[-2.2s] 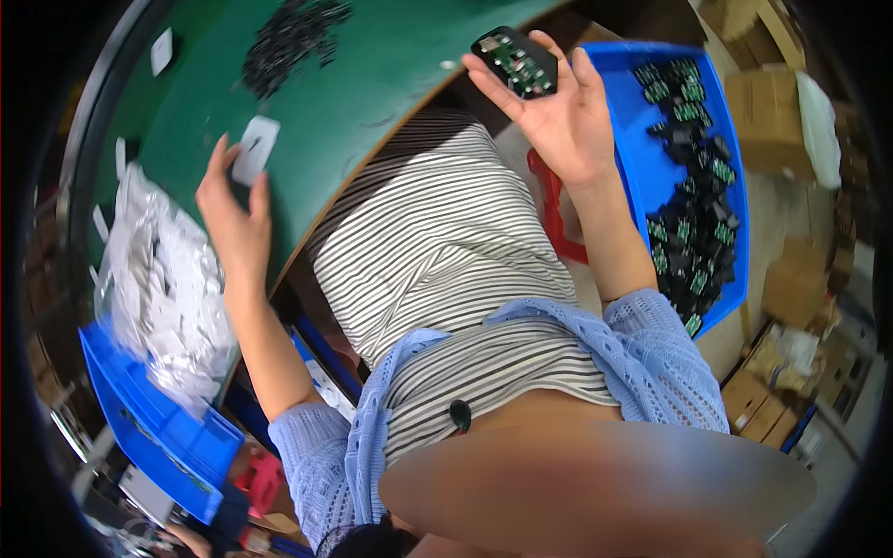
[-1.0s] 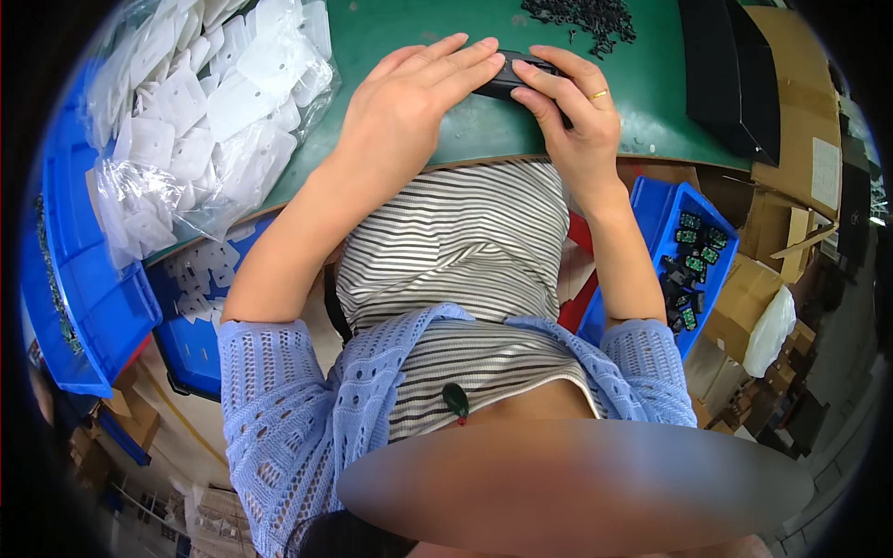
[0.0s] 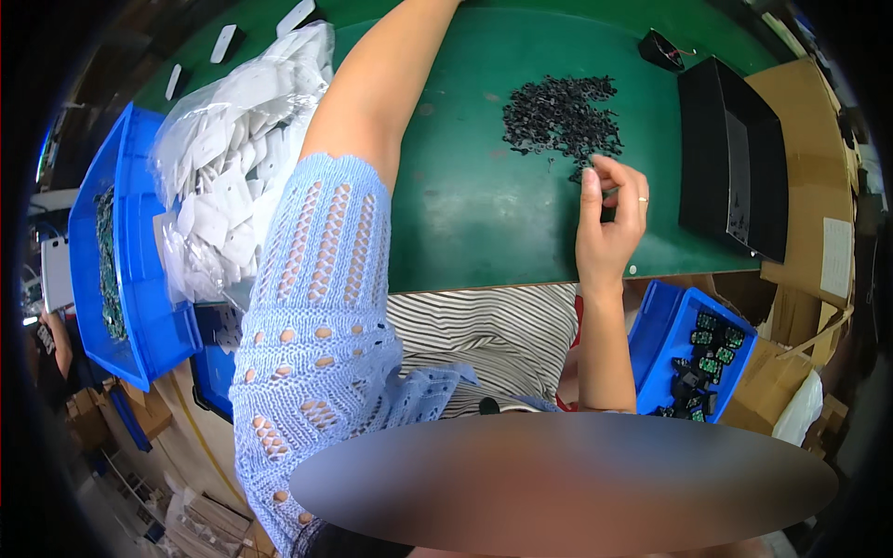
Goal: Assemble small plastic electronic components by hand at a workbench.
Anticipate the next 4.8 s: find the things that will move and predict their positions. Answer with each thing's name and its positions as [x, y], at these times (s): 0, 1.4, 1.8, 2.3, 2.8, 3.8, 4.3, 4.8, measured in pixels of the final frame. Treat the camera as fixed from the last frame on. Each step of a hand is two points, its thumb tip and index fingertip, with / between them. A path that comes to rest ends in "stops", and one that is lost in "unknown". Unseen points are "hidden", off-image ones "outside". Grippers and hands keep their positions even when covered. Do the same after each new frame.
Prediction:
black device with white cover: hidden [249, 40] [249, 40] [288, 10] [354, 31] [499, 71] [557, 119] [523, 111]
left hand: outside [258, 171]/[253, 157] outside [310, 23]/outside [373, 58]/[373, 1] [506, 93]/[518, 37] [561, 110]/[549, 80] [530, 108]/[513, 88]
right hand: [583, 173]/[597, 160] [605, 145]/[610, 146] [600, 150]/[604, 152] [606, 157]/[610, 156] [508, 102]/[530, 65] [529, 68]/[538, 40] [616, 106]/[598, 73] [541, 95]/[554, 59]

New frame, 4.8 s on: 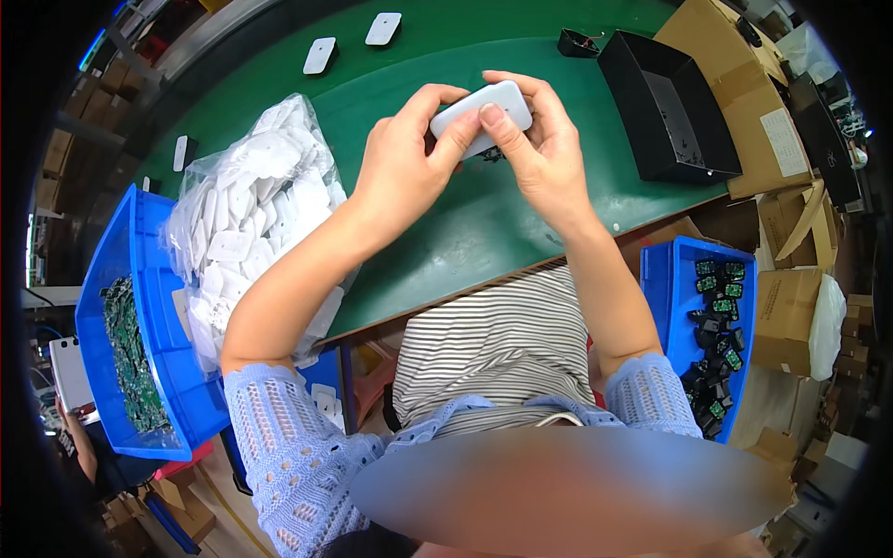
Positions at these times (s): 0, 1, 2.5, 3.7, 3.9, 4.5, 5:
black device with white cover: [481, 119] [460, 111] [425, 22] stops
white plastic cover: hidden hidden hidden [249, 186] [420, 188] [481, 184] [473, 196]
small black pin: hidden hidden hidden [501, 182] [478, 190] [481, 198] [470, 202]
left hand: [485, 118]/[468, 111] [461, 104]/[450, 105] [261, 232]/[243, 221] [262, 201]/[246, 179] [422, 205]/[434, 172] [470, 205]/[470, 184] [465, 208]/[461, 204]
right hand: [491, 105]/[491, 78] [477, 100]/[472, 74] [570, 136]/[560, 126] [511, 181]/[507, 178] [489, 191]/[489, 184] [495, 204]/[498, 198] [477, 213]/[489, 206]

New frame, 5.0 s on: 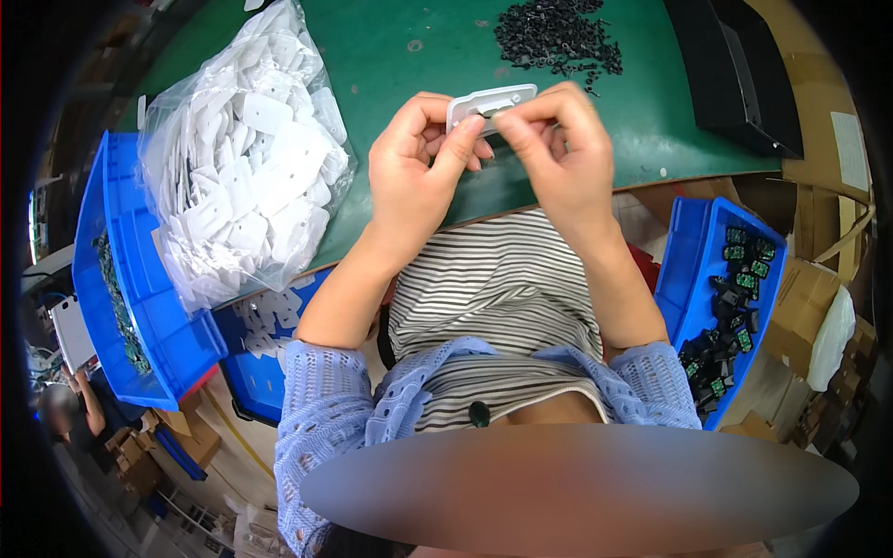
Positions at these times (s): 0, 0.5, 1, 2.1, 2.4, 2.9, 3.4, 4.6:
white plastic cover: [491, 107] [455, 110] [286, 90] [478, 131] outside stops
small black pin: [487, 114] [399, 95] [331, 87] [490, 130] [488, 127] hidden hidden hidden
black housing with circuit board: hidden hidden hidden [589, 140] [533, 121] [483, 132] [492, 84] hidden
left hand: [479, 121]/[473, 116] [463, 125]/[470, 105] [310, 59]/[314, 58] [475, 152]/[486, 108] [454, 127]/[454, 93] [425, 149]/[468, 117] [469, 104]/[464, 65] [240, 120]/[220, 117]
right hand: [494, 129]/[510, 121] [503, 127]/[522, 116] [730, 260]/[736, 257] [598, 157]/[588, 124] [566, 142]/[536, 108] [516, 148]/[478, 121] [527, 69]/[516, 46] [596, 89]/[586, 80]

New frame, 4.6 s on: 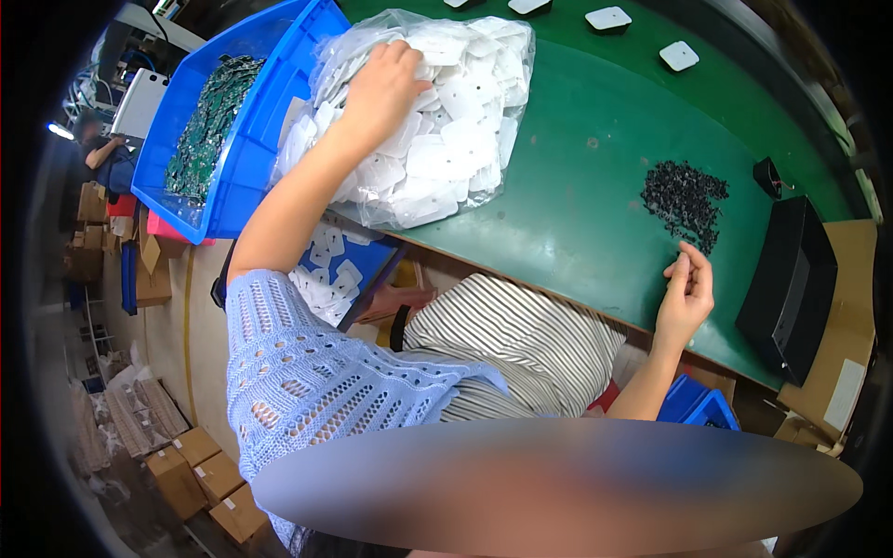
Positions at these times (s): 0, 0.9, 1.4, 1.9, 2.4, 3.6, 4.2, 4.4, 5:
white plastic cover: hidden [613, 131] [607, 173] [609, 183] [618, 183] [599, 181] [530, 126] [536, 129] [587, 224]
small black pin: hidden hidden [632, 185] [621, 181] [628, 182] hidden [532, 123] [545, 145] [583, 221]
black housing with circuit board: hidden hidden hidden hidden hidden hidden [666, 470] [664, 468] [682, 359]
left hand: [435, 82]/[424, 66] [612, 118]/[621, 108] [610, 168]/[623, 160] [616, 176]/[623, 169] [618, 178]/[627, 161] [598, 175]/[606, 159] [542, 112]/[528, 91] [545, 145]/[537, 108] [559, 220]/[591, 189]
right hand: [685, 255]/[682, 244] [643, 196]/[648, 191] [650, 182]/[646, 177] [650, 184]/[654, 177] [639, 194]/[649, 196] [622, 203]/[640, 199] [657, 468]/[666, 469] [649, 467]/[660, 470] [681, 361]/[696, 352]

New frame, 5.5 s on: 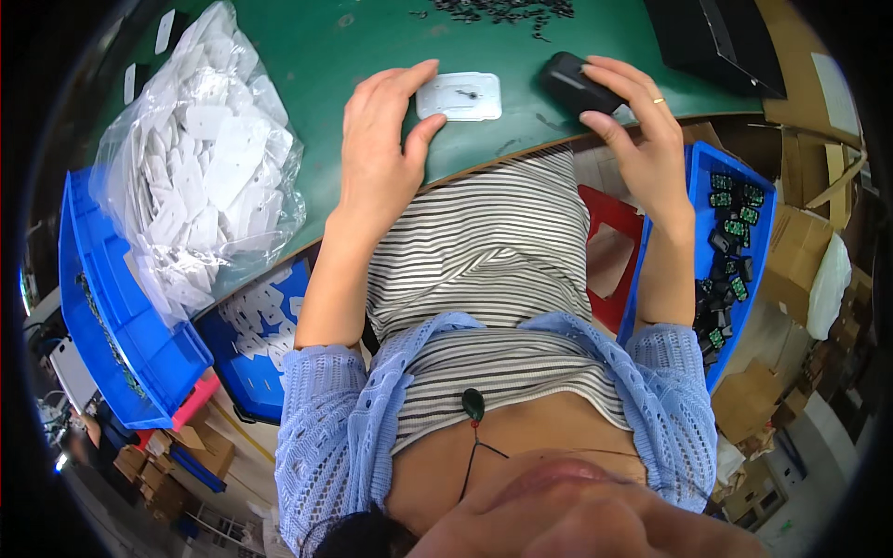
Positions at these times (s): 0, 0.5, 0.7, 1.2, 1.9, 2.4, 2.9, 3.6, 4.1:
white plastic cover: [459, 96] hidden hidden hidden [491, 15] outside outside stops
black housing with circuit board: [582, 85] [455, 97] [450, 101] [460, 96] hidden hidden hidden hidden hidden
left hand: [432, 111]/[435, 65] [408, 104]/[438, 76] [403, 115]/[437, 82] [426, 114]/[437, 71] [465, 9]/[451, 16] outside [290, 86]/[271, 100] [155, 141]/[152, 140] outside
right hand: [589, 112]/[587, 72] [485, 114]/[457, 82] [481, 118]/[453, 91] [473, 95]/[449, 64] [511, 22]/outside [545, 27]/[552, 7] [542, 26]/[547, 26] [553, 11]/[555, 8] outside

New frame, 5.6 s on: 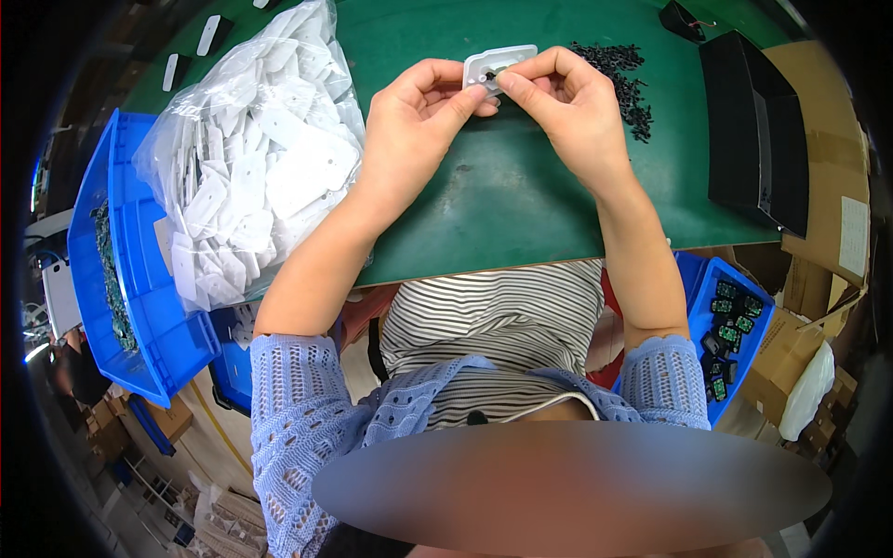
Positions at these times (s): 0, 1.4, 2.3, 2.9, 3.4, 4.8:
white plastic cover: [498, 70] [497, 109] [554, 200] [361, 103] [431, 133] [515, 178]
small black pin: [491, 75] hidden [554, 193] [361, 98] hidden [526, 172]
black housing with circuit board: hidden hidden [687, 384] [646, 337] [701, 298] hidden
left hand: [486, 90]/[483, 76] [483, 110]/[486, 112] [558, 184]/[563, 168] [364, 82]/[348, 62] [452, 156]/[443, 106] [493, 194]/[504, 153]
right hand: [502, 83]/[513, 82] [501, 128]/[521, 118] [643, 294]/[645, 270] [637, 332]/[644, 328] [698, 304]/[709, 284] [536, 178]/[537, 174]

